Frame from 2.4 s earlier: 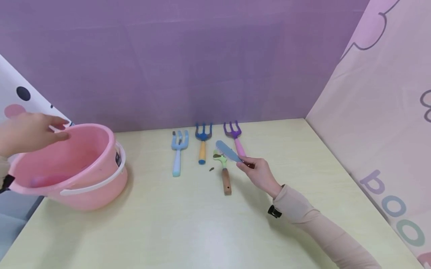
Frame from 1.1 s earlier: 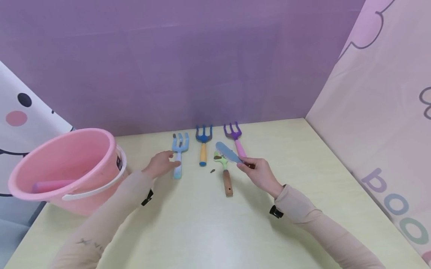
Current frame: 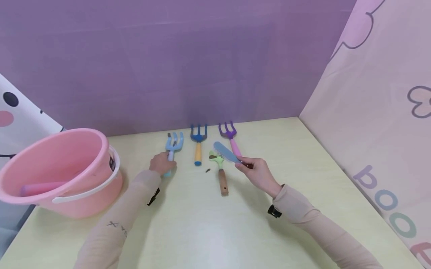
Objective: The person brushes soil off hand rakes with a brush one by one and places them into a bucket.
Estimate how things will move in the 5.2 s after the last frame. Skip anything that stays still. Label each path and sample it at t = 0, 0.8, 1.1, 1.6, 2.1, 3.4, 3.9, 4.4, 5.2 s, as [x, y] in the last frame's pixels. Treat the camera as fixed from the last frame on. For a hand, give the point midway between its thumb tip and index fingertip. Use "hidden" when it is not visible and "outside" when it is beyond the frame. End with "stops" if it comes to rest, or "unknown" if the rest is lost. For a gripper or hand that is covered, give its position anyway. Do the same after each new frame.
light blue hand rake: [172, 154] [169, 152] [171, 151] [179, 153] [188, 163] [195, 164] stops
blue brush with dark handle: [232, 156] [228, 157] [226, 158] [223, 157] [220, 156] [217, 155] [216, 160] [217, 159] [219, 152]
left hand: [170, 159] [167, 156] [169, 156] [176, 162] [184, 172] [190, 173] stops
right hand: [235, 161] [231, 162] [229, 163] [227, 162] [224, 162] [221, 160] [220, 164] [222, 163] [223, 157]

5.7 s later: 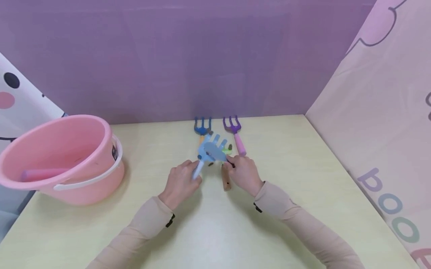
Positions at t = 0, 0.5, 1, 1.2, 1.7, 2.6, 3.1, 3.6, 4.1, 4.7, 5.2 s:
blue brush with dark handle: [220, 155] [219, 156] [219, 155] [220, 154] [223, 150] [221, 150] [223, 150] [226, 147] [225, 152] [224, 148] [225, 145]
right hand: [224, 160] [225, 160] [223, 160] [224, 159] [226, 155] [227, 152] [228, 153] [232, 151] [230, 155] [229, 150] [231, 148]

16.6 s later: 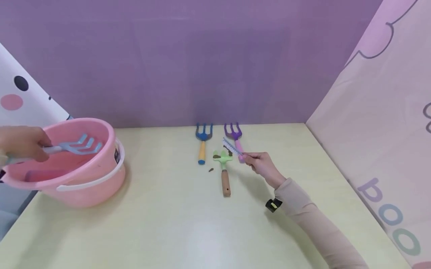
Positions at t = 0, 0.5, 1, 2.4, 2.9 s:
light blue hand rake: hidden [76, 163] hidden [67, 172] [67, 172]

